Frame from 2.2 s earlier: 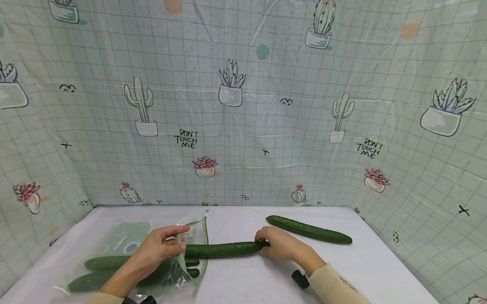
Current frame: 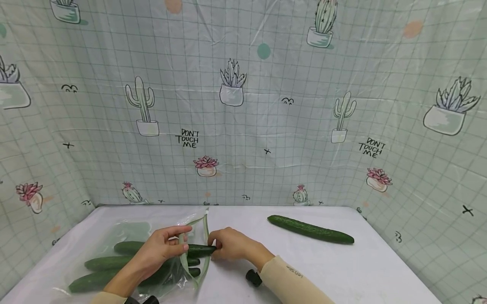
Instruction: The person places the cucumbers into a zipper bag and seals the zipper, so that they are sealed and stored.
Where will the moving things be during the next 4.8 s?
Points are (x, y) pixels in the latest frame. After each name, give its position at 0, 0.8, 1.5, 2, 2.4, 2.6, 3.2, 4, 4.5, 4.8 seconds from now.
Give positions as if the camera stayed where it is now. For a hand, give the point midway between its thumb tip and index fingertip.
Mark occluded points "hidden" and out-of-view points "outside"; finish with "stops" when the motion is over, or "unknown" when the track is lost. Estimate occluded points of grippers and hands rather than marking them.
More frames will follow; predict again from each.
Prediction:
green cucumber: (165, 250) (149, 249) stops
green cucumber: (310, 231) (310, 231) (310, 231) (310, 231) (310, 231) (309, 231) (309, 230) (287, 234) (234, 241) (218, 239)
right hand: (213, 251) (197, 255) (212, 249) (260, 224) (287, 218) (292, 220) (302, 227) (280, 231) (230, 240) (214, 238)

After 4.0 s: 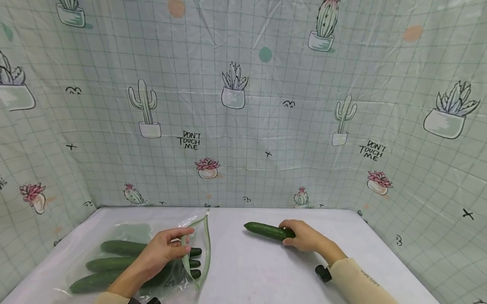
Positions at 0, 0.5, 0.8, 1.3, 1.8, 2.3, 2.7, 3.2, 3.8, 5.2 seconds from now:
green cucumber: (288, 236) (235, 242) (220, 241) (213, 241) (213, 241) (213, 242) (197, 239) (176, 237) (178, 238) (161, 237)
right hand: (281, 233) (231, 241) (214, 240) (210, 240) (240, 238) (248, 238) (232, 236) (214, 236) (220, 240) (200, 247)

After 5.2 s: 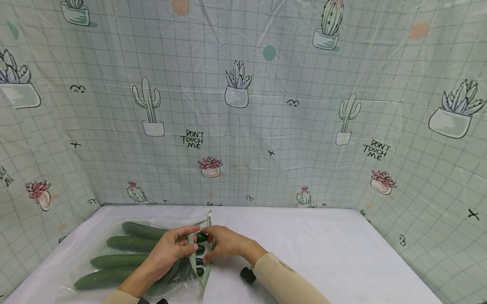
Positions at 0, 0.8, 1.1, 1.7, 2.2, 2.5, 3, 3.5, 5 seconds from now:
left hand: (202, 234) (206, 238) (206, 239) (201, 221) (206, 211) (209, 211) (211, 211) (210, 213) (209, 208)
right hand: (203, 245) (216, 227) (214, 220) (212, 216) (210, 217) (211, 217) (211, 217) (211, 216) (212, 235)

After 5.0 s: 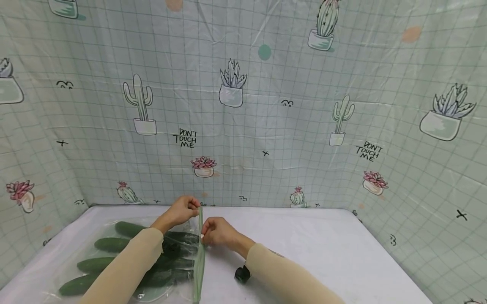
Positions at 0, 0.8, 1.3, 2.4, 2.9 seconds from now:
right hand: (205, 236) (203, 259) (202, 273) (200, 297) (199, 294)

